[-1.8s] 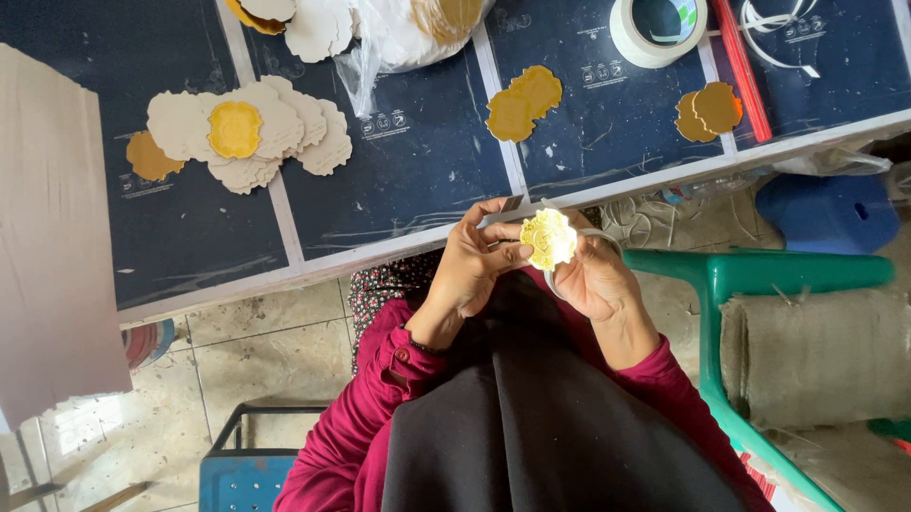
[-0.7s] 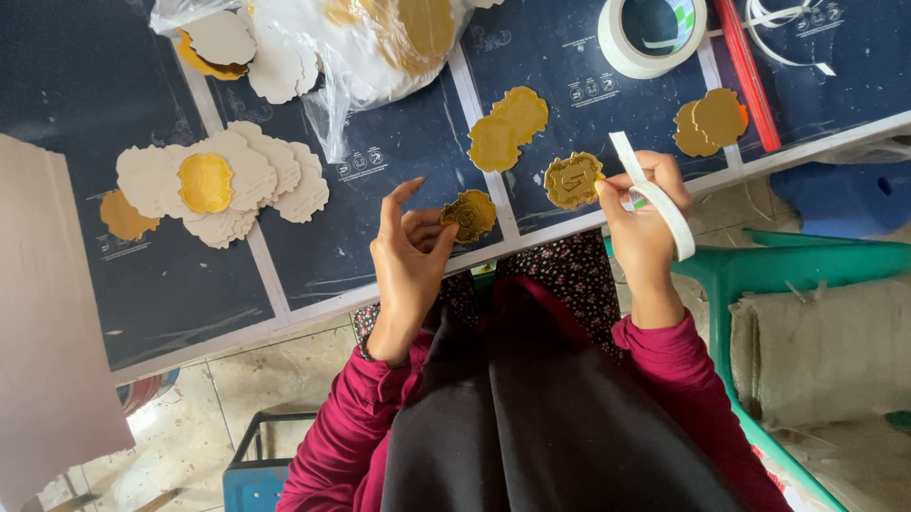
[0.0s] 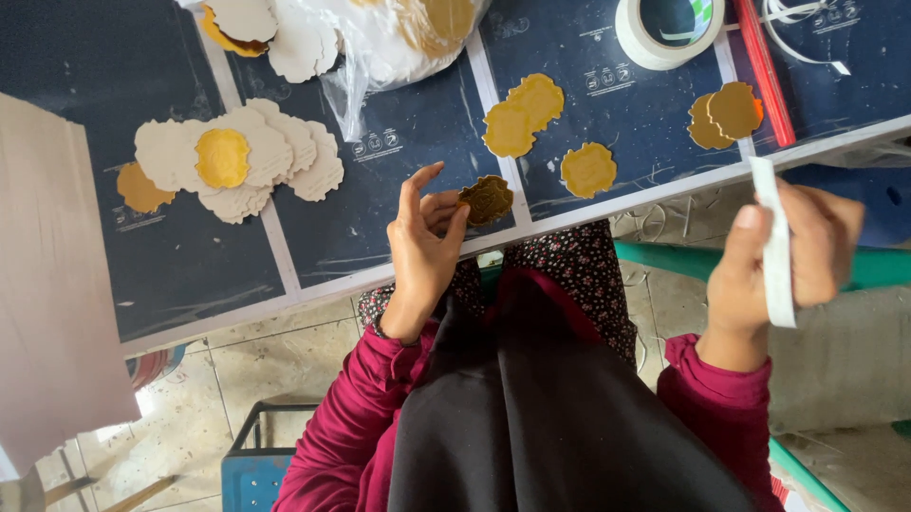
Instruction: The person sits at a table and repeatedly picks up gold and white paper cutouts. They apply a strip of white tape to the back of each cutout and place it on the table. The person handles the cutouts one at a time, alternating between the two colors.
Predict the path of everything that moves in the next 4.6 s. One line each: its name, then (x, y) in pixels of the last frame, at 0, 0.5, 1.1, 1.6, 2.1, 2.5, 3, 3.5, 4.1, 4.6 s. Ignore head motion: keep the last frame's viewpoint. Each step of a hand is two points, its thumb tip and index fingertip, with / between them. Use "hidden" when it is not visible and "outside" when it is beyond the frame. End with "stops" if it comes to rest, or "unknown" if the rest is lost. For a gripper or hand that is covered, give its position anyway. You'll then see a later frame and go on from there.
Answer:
thin white tape roll: (777, 256) (652, 288) (562, 246) (568, 258) (587, 228) (586, 261) (647, 226) (673, 196) (643, 242) (576, 245)
gold and white cutout: (484, 201) (487, 232) (482, 230) (487, 228) (490, 226) (484, 224) (485, 228) (251, 146) hidden hidden
gold and white cutout: (588, 169) (588, 169) (588, 169) (588, 169) (588, 169) (588, 169) (584, 173) (575, 182) (494, 224) (493, 227)
left hand: (465, 208)/(439, 167) (481, 256)/(483, 230) (458, 243)/(447, 192) (471, 247)/(451, 183) (474, 251)/(469, 191) (502, 277)/(505, 230) (492, 249)/(504, 226) (259, 171)/(261, 144) (484, 234)/(497, 210) (471, 241)/(468, 186)
right hand: (756, 205)/(774, 187) (591, 237)/(584, 252) (491, 224)/(511, 242) (493, 230)/(519, 227) (503, 219)/(529, 221) (522, 209)/(528, 201) (592, 177)/(615, 185) (593, 169)/(615, 168) (570, 204)/(573, 220) (501, 229)/(517, 247)

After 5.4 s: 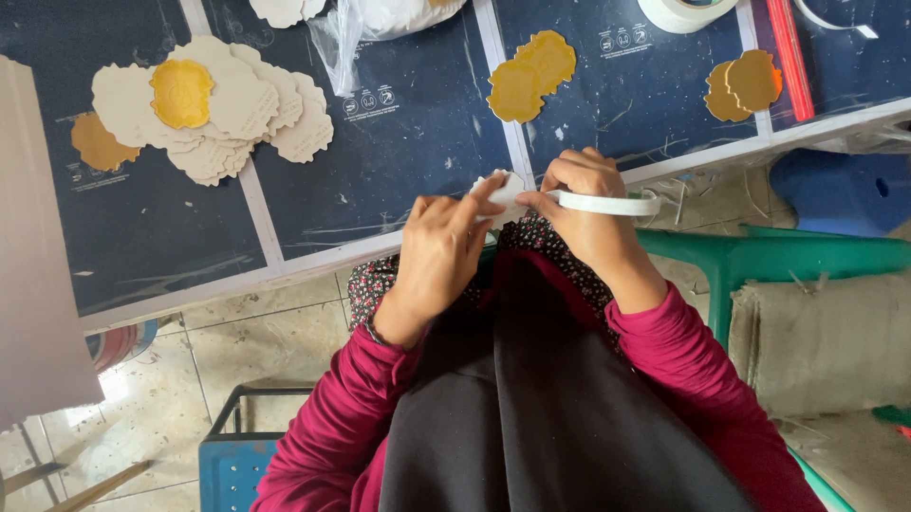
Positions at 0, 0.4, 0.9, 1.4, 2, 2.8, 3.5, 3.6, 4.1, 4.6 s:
thin white tape roll: (606, 205) (610, 234) (632, 146) (582, 98) (644, 185) (626, 219) (667, 215) (683, 209) (689, 185) (762, 118)
gold and white cutout: (500, 198) (497, 195) (498, 193) (214, 80) hidden hidden hidden hidden hidden hidden
gold and white cutout: (514, 91) (514, 91) (514, 91) (518, 96) (513, 155) (525, 184) (561, 185) (573, 181) (579, 142) (644, 51)
left hand: (487, 223)/(500, 176) (501, 232)/(519, 202) (496, 214)/(514, 188) (268, 138)/(224, 85) (505, 177)/(476, 132) (522, 203)/(500, 169) (564, 205)/(544, 179) (552, 193)/(528, 163) (572, 163)/(542, 135) (508, 134)/(495, 88)
right hand: (516, 194)/(544, 200) (543, 179)/(562, 189) (560, 116)/(572, 96) (514, 99)/(530, 81) (594, 138)/(602, 135) (571, 178)/(584, 172) (597, 174)/(617, 167) (611, 168)/(631, 162) (618, 140)/(642, 134) (710, 56)/(731, 42)

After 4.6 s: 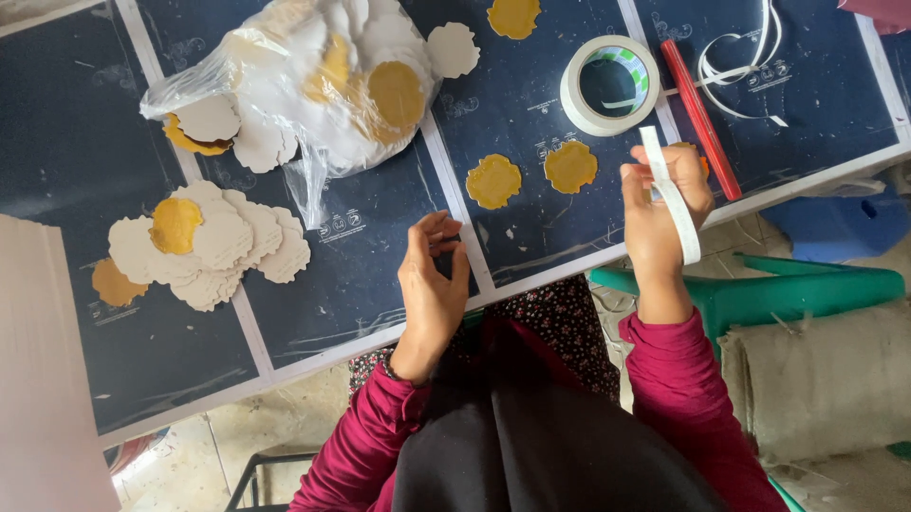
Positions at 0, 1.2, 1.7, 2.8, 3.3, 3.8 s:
thin white tape roll: (679, 220) (656, 251) (578, 270) (592, 270) stops
clear plastic bag of cutouts: (327, 88) (327, 88) (327, 88) (409, 21) (446, 32) (446, 32)
left hand: (460, 247)/(442, 214) (312, 213)/(291, 185) (278, 107)/(190, 37) (402, 29)/outside outside (426, 70)/outside
right hand: (628, 167)/(641, 160) (614, 199)/(618, 195) (544, 222)/(544, 222) (556, 219)/(560, 220) stops

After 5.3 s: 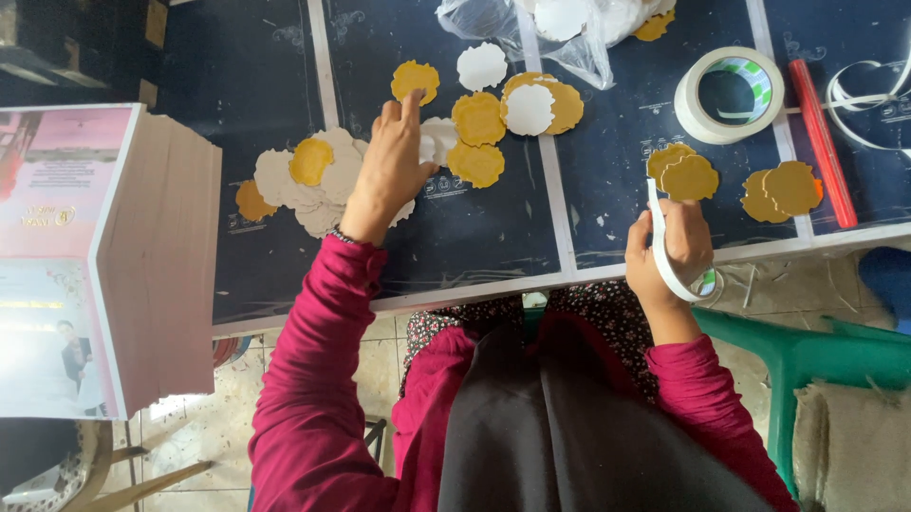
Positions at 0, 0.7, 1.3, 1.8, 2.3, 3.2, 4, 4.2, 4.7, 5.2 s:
thin white tape roll: (683, 263) (680, 265) (681, 259) (673, 272) (661, 290) (662, 295) (670, 302) (670, 306) (815, 262) (792, 290)
gold and white cutout: (414, 82) (415, 84) (510, 161) (575, 241) (565, 252) (559, 258) (578, 255) (585, 259) (703, 178) (703, 178)
gold and white cutout: (437, 141) (437, 141) (437, 141) (437, 141) (437, 141) (437, 141) (437, 141) (437, 141) (437, 141) (484, 162)
left hand: (423, 166)/(423, 94) (420, 97)/(378, 38) (503, 178)/(466, 119) (552, 247)/(536, 210) (509, 244)/(507, 218) (534, 269)/(512, 225) (571, 279)/(547, 242) (575, 284)/(551, 244) (499, 178)/(484, 114) (500, 171)/(468, 99)
right hand: (654, 212)/(655, 213) (652, 214)/(652, 217) (654, 211)/(653, 207) (598, 237)/(620, 223) (595, 248)/(618, 235) (590, 262)/(606, 248) (605, 262)/(624, 247) (602, 264)/(628, 250) (769, 194)/(796, 190) (740, 229)/(758, 221)

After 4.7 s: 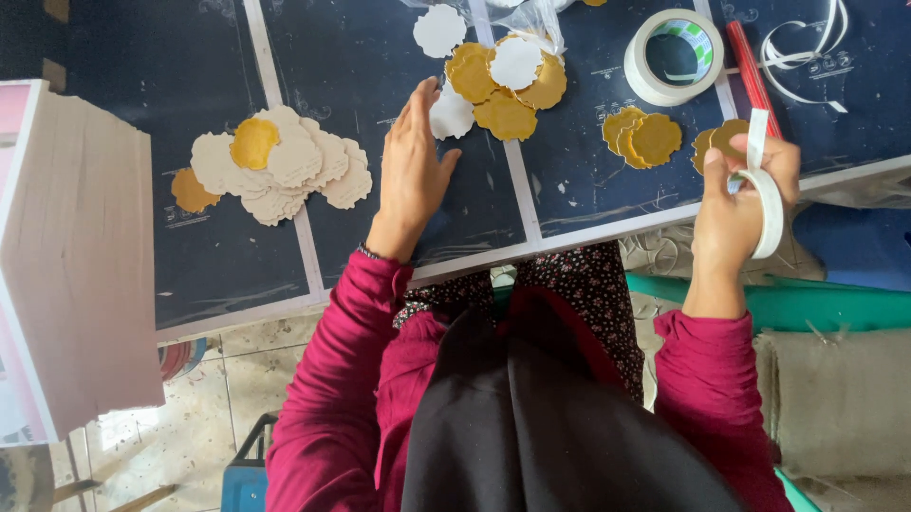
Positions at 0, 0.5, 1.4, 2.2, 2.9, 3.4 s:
thin white tape roll: (760, 213) (741, 242) (629, 244) (755, 222) (680, 233) (596, 232)
gold and white cutout: (451, 112) (441, 112) (527, 210) (649, 141) stops
left hand: (455, 153)/(435, 84) (456, 146)/(417, 69) (507, 221)/(489, 194) (487, 103)/(456, 48) (455, 201)/(429, 128) (518, 242)/(435, 182)
right hand: (715, 152)/(739, 145) (690, 187)/(707, 178) (555, 219)/(575, 198) (700, 171)/(719, 161) (611, 194)/(624, 179) (534, 207)/(549, 186)

